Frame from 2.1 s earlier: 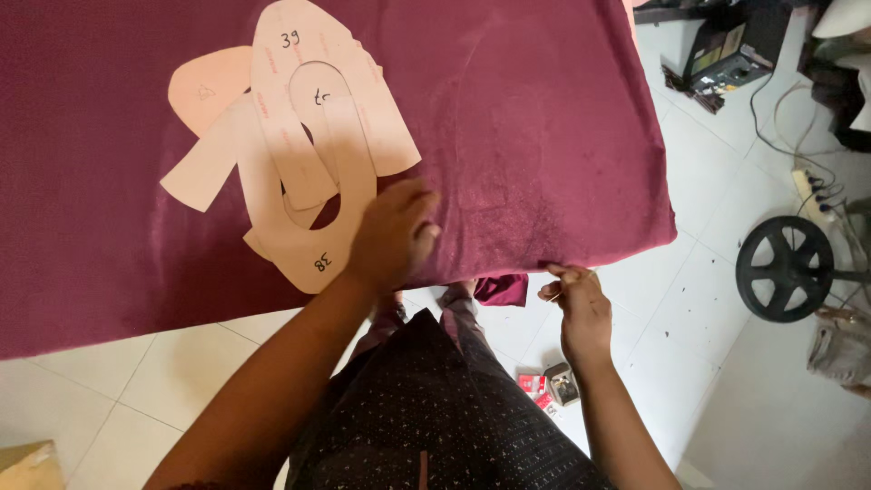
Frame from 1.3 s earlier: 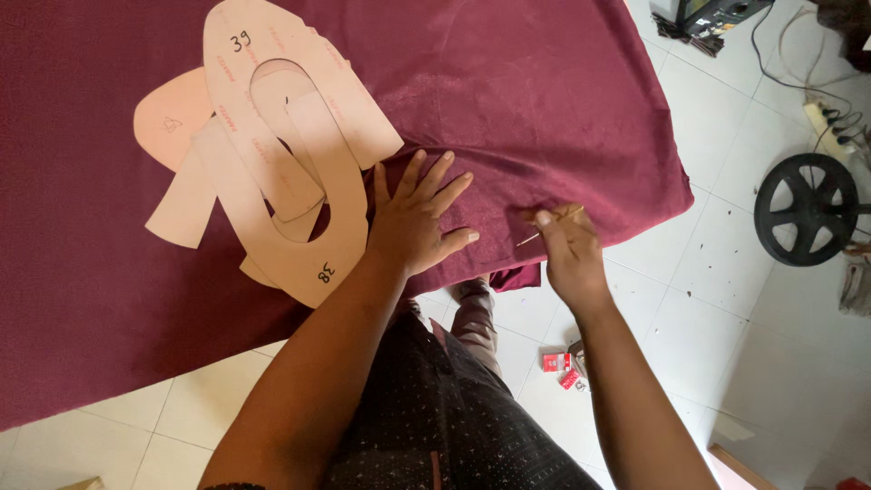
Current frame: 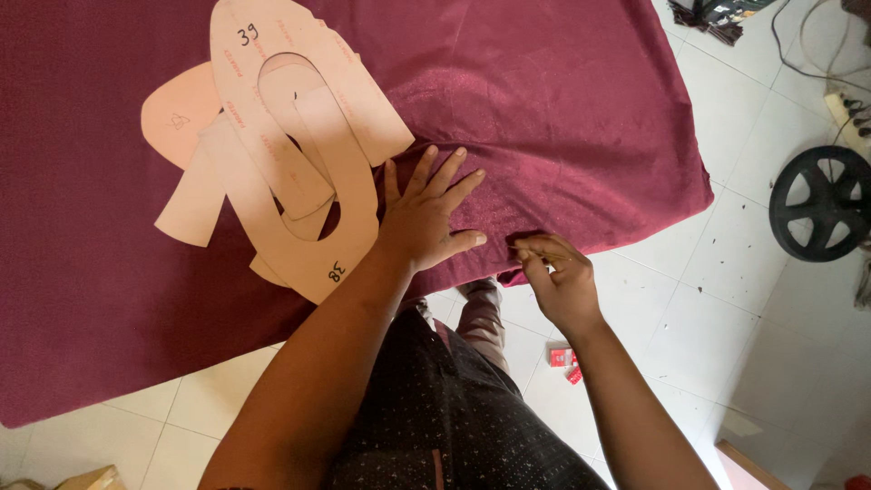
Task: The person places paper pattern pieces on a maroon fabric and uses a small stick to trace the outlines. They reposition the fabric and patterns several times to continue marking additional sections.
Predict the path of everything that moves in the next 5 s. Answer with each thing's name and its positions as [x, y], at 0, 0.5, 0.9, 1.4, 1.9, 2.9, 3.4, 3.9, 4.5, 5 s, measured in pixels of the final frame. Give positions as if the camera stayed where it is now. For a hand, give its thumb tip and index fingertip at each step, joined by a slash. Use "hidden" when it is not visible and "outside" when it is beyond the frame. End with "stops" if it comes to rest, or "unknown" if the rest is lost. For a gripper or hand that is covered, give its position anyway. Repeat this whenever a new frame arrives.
maroon fabric: [422, 116] [422, 120] [423, 123] [423, 125] [355, 21] [355, 21] [355, 21] [355, 21] [355, 21] [371, 0]
thin marking stick: [548, 268] [551, 272] [547, 272] [616, 225] [608, 162] [522, 58] [526, 50] [530, 45] [584, 58] [703, 201]
left hand: [484, 245]/[481, 174] [486, 249]/[482, 178] [485, 252]/[481, 179] [477, 270]/[472, 204] [486, 154]/[470, 109] [500, 137]/[471, 76] [502, 130]/[471, 68] [501, 125]/[470, 63] [499, 114]/[467, 57] [474, 148]/[456, 98]
right hand: [524, 253]/[517, 244] [528, 264]/[520, 256] [527, 264]/[520, 258] [601, 222]/[591, 217] [588, 167]/[583, 162] [507, 65]/[503, 64] [511, 57]/[506, 55] [511, 55]/[508, 54] [570, 57]/[561, 70] [680, 200]/[687, 187]

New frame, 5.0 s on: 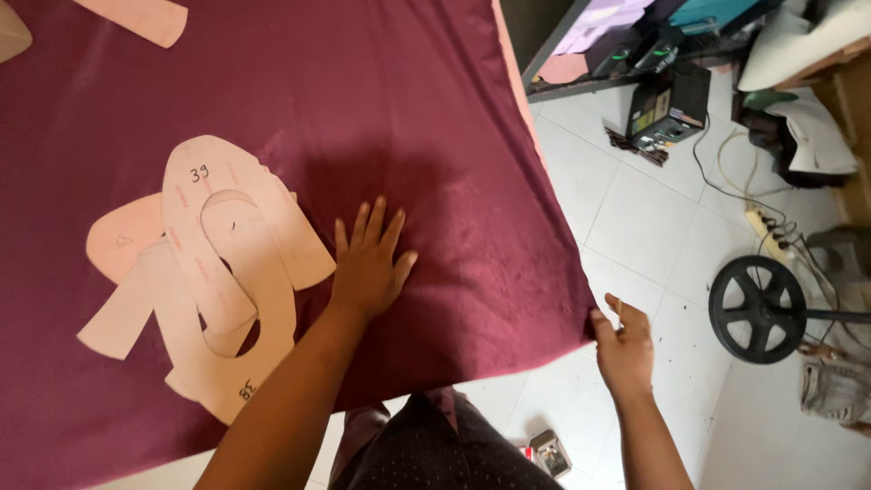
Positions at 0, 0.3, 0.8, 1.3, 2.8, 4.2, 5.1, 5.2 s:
maroon fabric: [313, 150] [308, 173] [285, 148] [250, 156] [203, 237] [313, 269] [209, 284] [206, 286]
thin marking stick: [619, 316] [606, 321] [631, 301] [619, 253] [651, 289] [617, 294] stops
left hand: [414, 255]/[401, 211] [382, 378]/[370, 329] [352, 389]/[353, 360] [329, 370]/[324, 365] [140, 420]/[184, 410] [148, 425]/[170, 432] [175, 421]/[194, 436] [177, 420]/[195, 437]
right hand: [598, 314]/[607, 301] [577, 318]/[581, 321] [603, 296]/[603, 296] [590, 255]/[590, 261] [614, 271]/[620, 283] [583, 297]/[593, 304] [591, 296]/[597, 299] [595, 297]/[601, 302]

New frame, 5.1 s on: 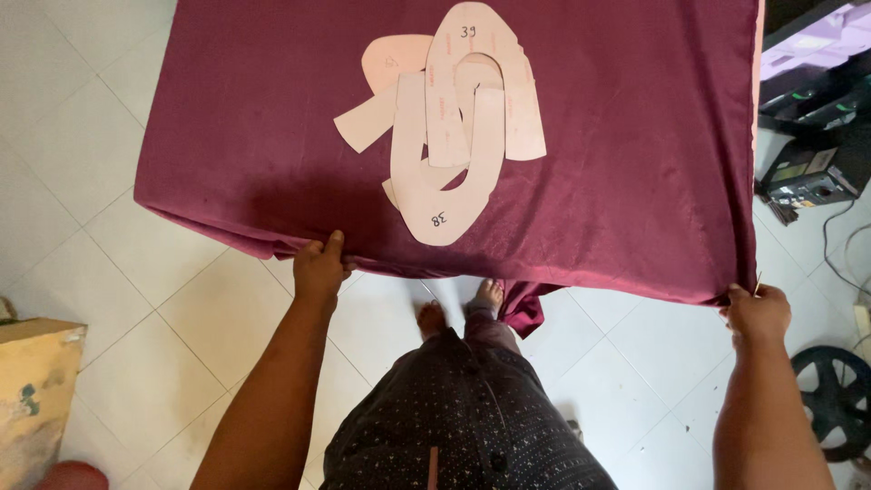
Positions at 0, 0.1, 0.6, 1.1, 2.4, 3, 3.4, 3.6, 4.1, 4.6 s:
maroon fabric: [463, 95] [459, 96] [463, 80] [486, 57] outside outside stops
thin marking stick: [757, 286] [757, 286] [765, 296] [762, 293] hidden [611, 124] [582, 94] [603, 69] [587, 39] [492, 148]
U-shaped paper pattern marked 39: [479, 79] [479, 79] [479, 79] [479, 79] [479, 79] [479, 79] [507, 58] outside outside [389, 129]
U-shaped paper pattern marked 38: [445, 180] [445, 180] [445, 180] [445, 180] [456, 148] [472, 130] [463, 166] [472, 150] [457, 139] [465, 145]
U-shaped paper pattern with black 37: [460, 102] [460, 102] [460, 102] [460, 102] [472, 82] [485, 69] [474, 96] [481, 82] [470, 85] [487, 75]
left hand: [340, 223]/[345, 244] [341, 223]/[345, 245] [340, 218]/[345, 238] [333, 220]/[335, 242] [429, 184]/[426, 189] [439, 172]/[447, 169] [429, 204]/[438, 203] [446, 195]/[449, 188] [408, 202]/[402, 191] [378, 203]/[362, 207]
right hand: [730, 275]/[731, 283] [733, 278]/[733, 288] [744, 281]/[744, 290] [738, 279]/[741, 288] [715, 240]/[722, 260] [596, 122]/[587, 143] [557, 99]/[558, 104] [580, 76]/[577, 74] [566, 44]/[562, 39] [478, 164]/[476, 164]

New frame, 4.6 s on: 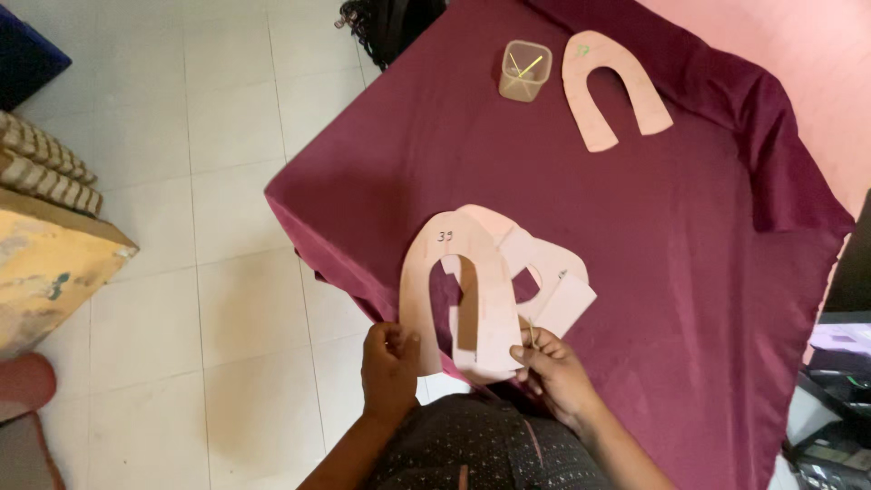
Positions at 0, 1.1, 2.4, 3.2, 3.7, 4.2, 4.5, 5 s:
maroon fabric: [572, 204] [572, 204] [571, 218] [574, 229] [579, 225] [569, 225] [557, 229] [571, 226]
thin marking stick: [532, 340] [562, 381] outside outside outside outside [735, 487] [558, 387]
U-shaped paper pattern marked 39: [455, 279] [380, 48] hidden hidden hidden hidden hidden hidden
left hand: [414, 335]/[399, 328] [416, 174]/[426, 179] [387, 291]/[385, 311] [375, 289]/[373, 305] [364, 285]/[364, 299] [369, 275]/[369, 292] [327, 227]/[293, 230] [306, 174]/[304, 178]
right hand: [514, 347]/[512, 345] [556, 370]/[537, 370] outside outside [731, 489]/outside outside [707, 470]/[737, 479] [540, 389]/[570, 368]

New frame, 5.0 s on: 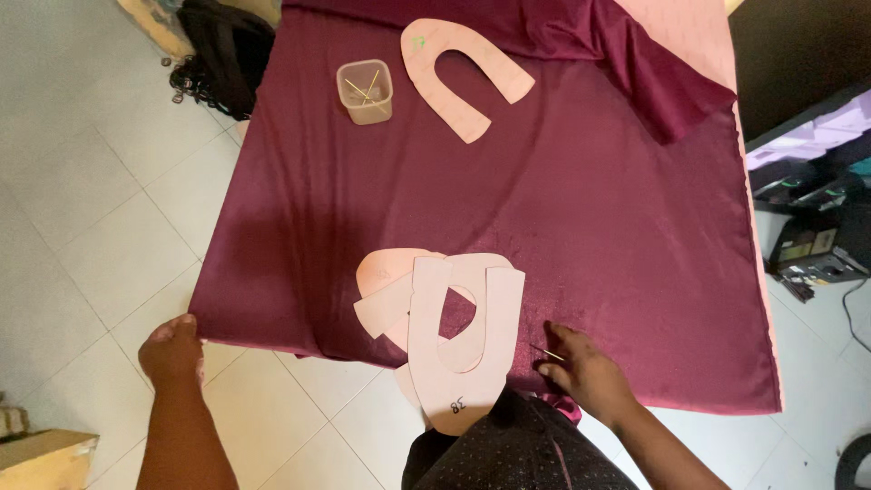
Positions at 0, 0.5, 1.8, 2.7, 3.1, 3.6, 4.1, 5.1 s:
maroon fabric: [483, 204] [474, 203] [482, 188] [498, 204] [500, 192] [493, 189] [486, 211] [491, 171]
thin marking stick: [553, 354] [521, 334] [563, 287] outside [515, 75] hidden hidden [558, 129]
left hand: [190, 302]/[193, 304] [163, 325]/[155, 345] [443, 250]/[422, 215] [458, 253]/[425, 217] [463, 251]/[431, 216] [443, 224]/[434, 204] [447, 223]/[435, 204] [471, 249]/[438, 219]
right hand: [539, 368]/[554, 329] [492, 357]/[531, 298] [548, 298]/[558, 266] outside [511, 78]/[513, 49] outside outside [560, 123]/[552, 105]

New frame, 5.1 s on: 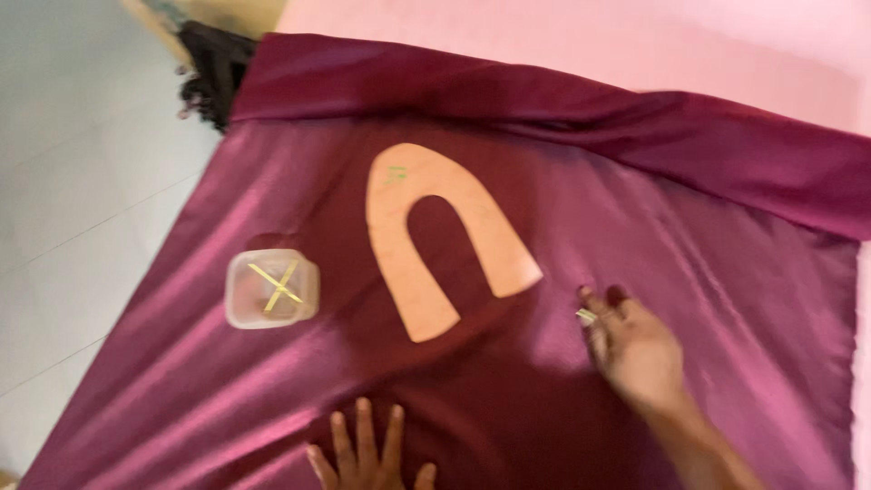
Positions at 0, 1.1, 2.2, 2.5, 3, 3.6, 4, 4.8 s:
maroon fabric: [476, 361] [484, 377] [436, 440] [430, 449] [432, 487] [460, 467] stops
thin marking stick: [587, 317] [734, 466] outside outside hidden hidden hidden outside
U-shaped paper pattern marked 38: outside outside outside outside outside [452, 476] outside [650, 480]
left hand: [432, 453]/[395, 403] [425, 443]/[389, 381] [320, 428]/[288, 363] outside/[274, 471] outside outside outside outside
right hand: [591, 307]/[584, 278] [754, 466]/[761, 455] outside outside outside outside outside outside

